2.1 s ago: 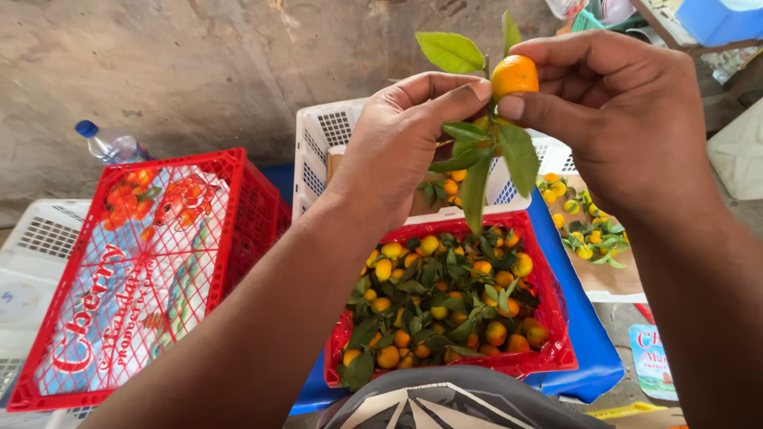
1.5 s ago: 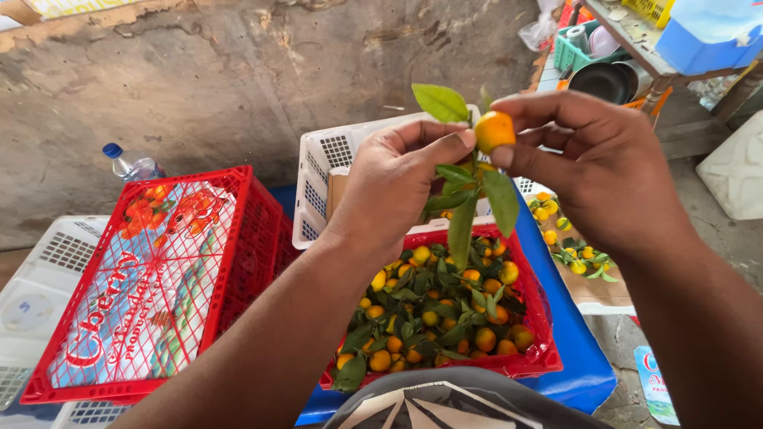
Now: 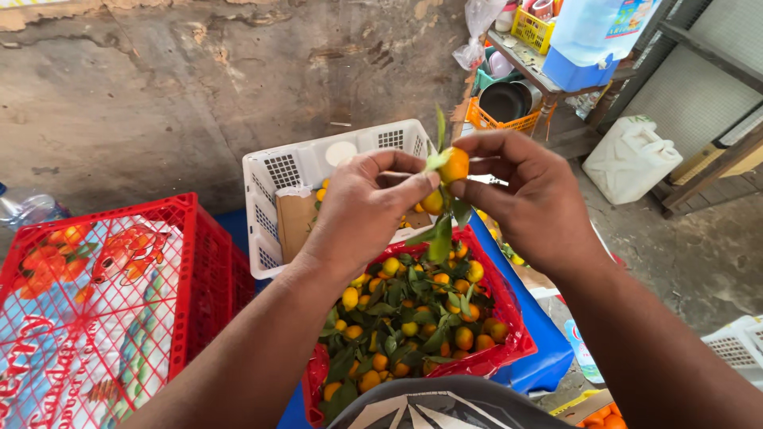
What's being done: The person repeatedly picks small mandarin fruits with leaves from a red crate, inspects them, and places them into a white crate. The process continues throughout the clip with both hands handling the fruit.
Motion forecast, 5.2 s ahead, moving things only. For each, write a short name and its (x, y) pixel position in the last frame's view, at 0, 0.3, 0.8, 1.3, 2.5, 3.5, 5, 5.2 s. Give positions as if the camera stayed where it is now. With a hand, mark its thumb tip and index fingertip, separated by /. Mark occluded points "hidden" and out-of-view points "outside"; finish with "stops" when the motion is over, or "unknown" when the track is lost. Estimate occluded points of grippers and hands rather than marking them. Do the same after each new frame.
orange mandarin: (453, 164) (433, 181) (502, 200) (568, 234) hidden hidden hidden hidden
mandarin on a long leafy stem: (434, 200) (426, 208) (379, 252) hidden (312, 244) stops
yellow mandarin with leaves: hidden hidden hidden hidden (461, 315) (414, 262) hidden hidden
yellow-green mandarin: hidden hidden hidden hidden hidden hidden (451, 320) (440, 291)
left hand: (432, 176)/(433, 175) (413, 195)/(408, 189) (381, 230)/(379, 226) (353, 195)/(350, 194) (384, 314)/(390, 315) (412, 279)/(396, 243) (385, 324)/(378, 328) (405, 313)/(401, 308)
right hand: (456, 186)/(456, 149) (441, 168)/(438, 192) (504, 189)/(489, 204) (464, 310)/(469, 308) (454, 312)/(456, 301) (429, 250)/(405, 249) (449, 335)/(439, 305) (454, 296)/(432, 272)

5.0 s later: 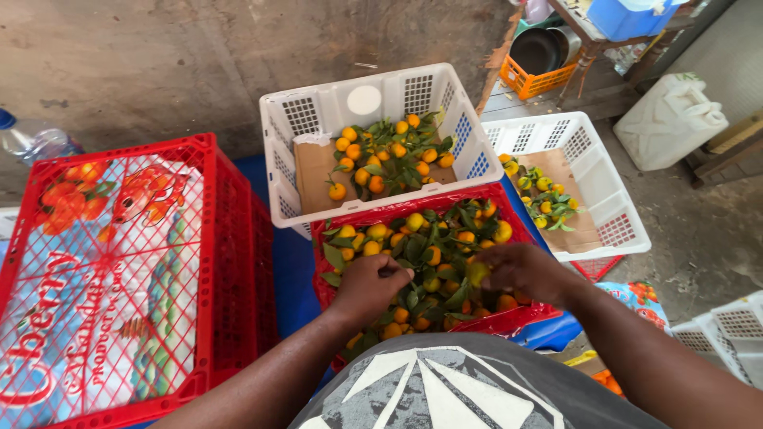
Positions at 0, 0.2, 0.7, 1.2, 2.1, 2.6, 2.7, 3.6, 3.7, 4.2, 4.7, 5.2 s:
yellow-green mandarin: (478, 273) (474, 242) hidden hidden hidden hidden hidden hidden hidden hidden hidden hidden
sprig of greenish mandarins: hidden hidden hidden hidden (451, 226) (489, 214) (524, 199) hidden hidden hidden hidden hidden
orange mandarin with a leaf: hidden hidden hidden hidden hidden hidden hidden (468, 235) (473, 221) (457, 190) (432, 194) (436, 183)
left hand: (411, 274)/(403, 277) (434, 264)/(429, 258) (400, 256)/(395, 262) (393, 265)/(389, 272) (410, 229)/(425, 221) (389, 239)/(398, 246) (384, 245)/(392, 253) (384, 258)/(388, 264) (388, 254)/(392, 260) (441, 204)/(440, 172) (424, 197)/(426, 178) (419, 191)/(422, 174)
right hand: (477, 287)/(466, 258) (490, 248)/(465, 223) (432, 282)/(428, 275) (425, 293)/(428, 272) (441, 240)/(440, 209) (501, 183)/(475, 195) (541, 163)/(508, 168) (457, 246)/(466, 219) (466, 232)/(470, 207) (480, 187)/(455, 182) (448, 218)/(432, 176) (458, 204)/(450, 162)

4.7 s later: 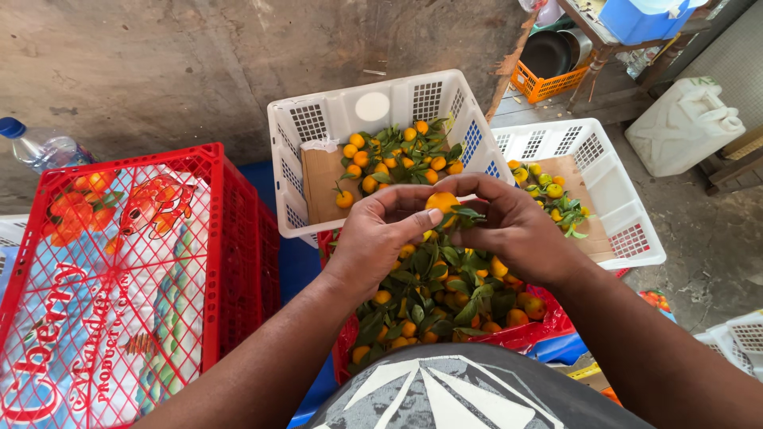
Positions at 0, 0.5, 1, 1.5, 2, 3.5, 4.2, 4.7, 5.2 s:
orange mandarin with a leaf: (442, 209) (447, 198) (452, 201) (459, 207) (435, 150) hidden hidden hidden hidden
small yellow mandarin: hidden hidden hidden hidden hidden (449, 239) (464, 232) (468, 251) (459, 262)
left hand: (435, 215)/(437, 194) (430, 210)/(433, 191) (444, 217)/(446, 187) (397, 189)/(413, 195) (401, 269)/(403, 273) unknown
right hand: (459, 236)/(443, 193) (470, 224)/(462, 179) (477, 200)/(462, 181) (476, 191)/(451, 198) (442, 282)/(429, 255) (450, 230)/(443, 221) (465, 222)/(456, 216) (472, 239)/(459, 231) (467, 258)/(457, 249)

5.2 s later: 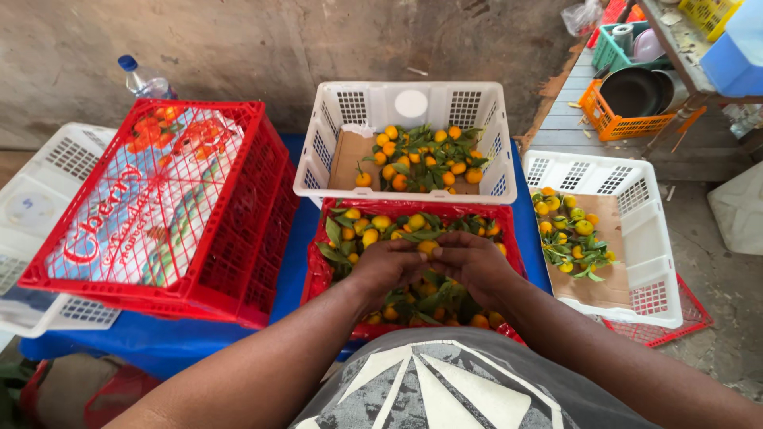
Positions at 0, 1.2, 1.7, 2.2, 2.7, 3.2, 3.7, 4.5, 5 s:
round orange mandarin with a leaf: hidden (430, 257) (432, 219) (428, 202) (430, 197) (436, 187) (462, 221) (464, 130) hidden
small leafy mandarin: hidden (368, 261) (395, 239) (396, 228) (400, 223) (397, 228) (389, 226) hidden hidden
left hand: (430, 249)/(434, 243) (390, 240)/(389, 249) (414, 224)/(420, 221) (409, 196)/(418, 211) (411, 197)/(426, 198) (387, 186)/(423, 205) (341, 181)/(405, 202) (374, 251)/(369, 242) (366, 278)/(366, 270)
right hand: (436, 245)/(432, 237) (430, 265)/(440, 249) (428, 234)/(433, 211) (423, 217)/(428, 193) (460, 187)/(432, 203) (438, 194)/(437, 176) (477, 200)/(458, 204) (477, 126)/(451, 139) (417, 279)/(422, 260)

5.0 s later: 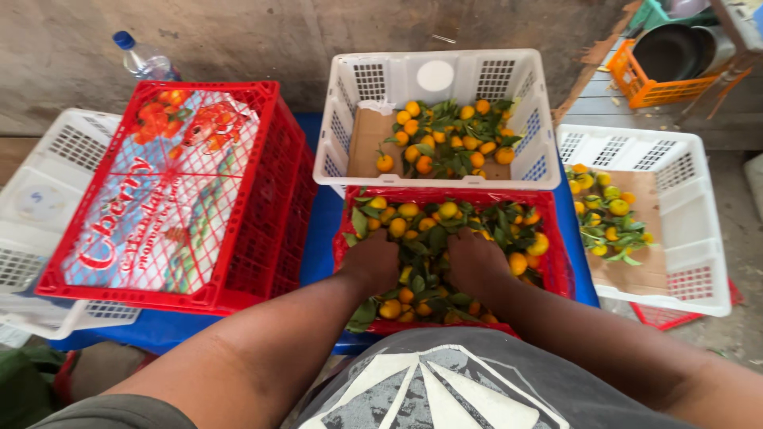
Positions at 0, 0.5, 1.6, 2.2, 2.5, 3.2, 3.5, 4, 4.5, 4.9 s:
yellow-orange mandarin with a leaf tuft: hidden (390, 248) (424, 185) (426, 179) (430, 182) (479, 180) (490, 186) (500, 180) (494, 179) (479, 136)
large leafless orange mandarin: hidden hidden (516, 188) (524, 186) (535, 193) (509, 222) (513, 229) (531, 222) (512, 225) (534, 175)
left hand: (394, 270)/(393, 261) (399, 258)/(395, 228) (403, 178)/(423, 176) (401, 172)/(430, 177) (406, 174)/(435, 181) (457, 186)/(461, 170) (474, 190)/(476, 174) (489, 193)/(493, 166) (433, 186)/(433, 177) (400, 242)/(397, 238)
right hand: (448, 270)/(452, 250) (451, 268)/(456, 245) (541, 168)/(501, 157) (551, 170)/(507, 173) (556, 173)/(517, 184) (497, 185)/(479, 185) (518, 184)/(488, 189) (524, 185)/(498, 179) (517, 183)/(489, 188) (527, 126)/(510, 127)

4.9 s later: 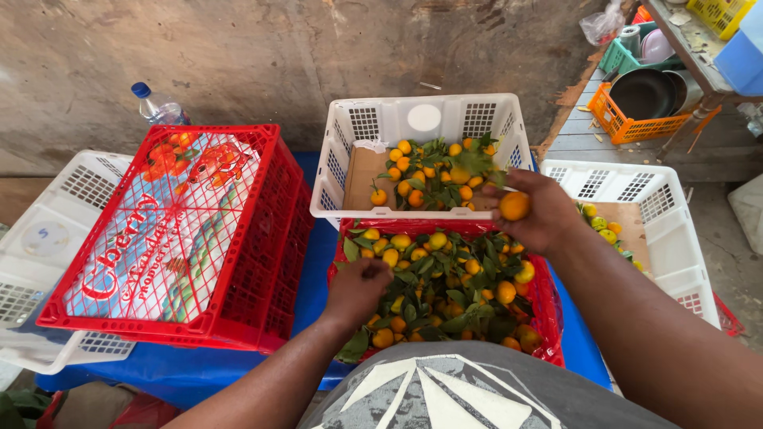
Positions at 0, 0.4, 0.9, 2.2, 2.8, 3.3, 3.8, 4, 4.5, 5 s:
large leafless orange mandarin: (514, 206) (639, 206) hidden hidden hidden hidden hidden hidden hidden hidden
yellow-orange mandarin with broad leaves: hidden hidden hidden (379, 234) (435, 222) (448, 198) (448, 211) (466, 211) (455, 212) (468, 209)
left hand: (391, 272)/(389, 269) (390, 284)/(389, 266) (401, 256)/(397, 240) (387, 243)/(371, 227) (434, 226)/(435, 215) (427, 203)/(452, 183) (413, 208)/(450, 214) (419, 212)/(443, 215) (423, 199)/(437, 219) (396, 229)/(393, 236)
right hand: (504, 162)/(490, 164) (622, 196)/(601, 194) (415, 249)/(438, 224) (561, 205)/(551, 203) (435, 245)/(437, 209) (469, 214)/(461, 175) (453, 224)/(445, 201) (464, 220)/(461, 202) (478, 209)/(457, 217) (484, 200)/(462, 223)

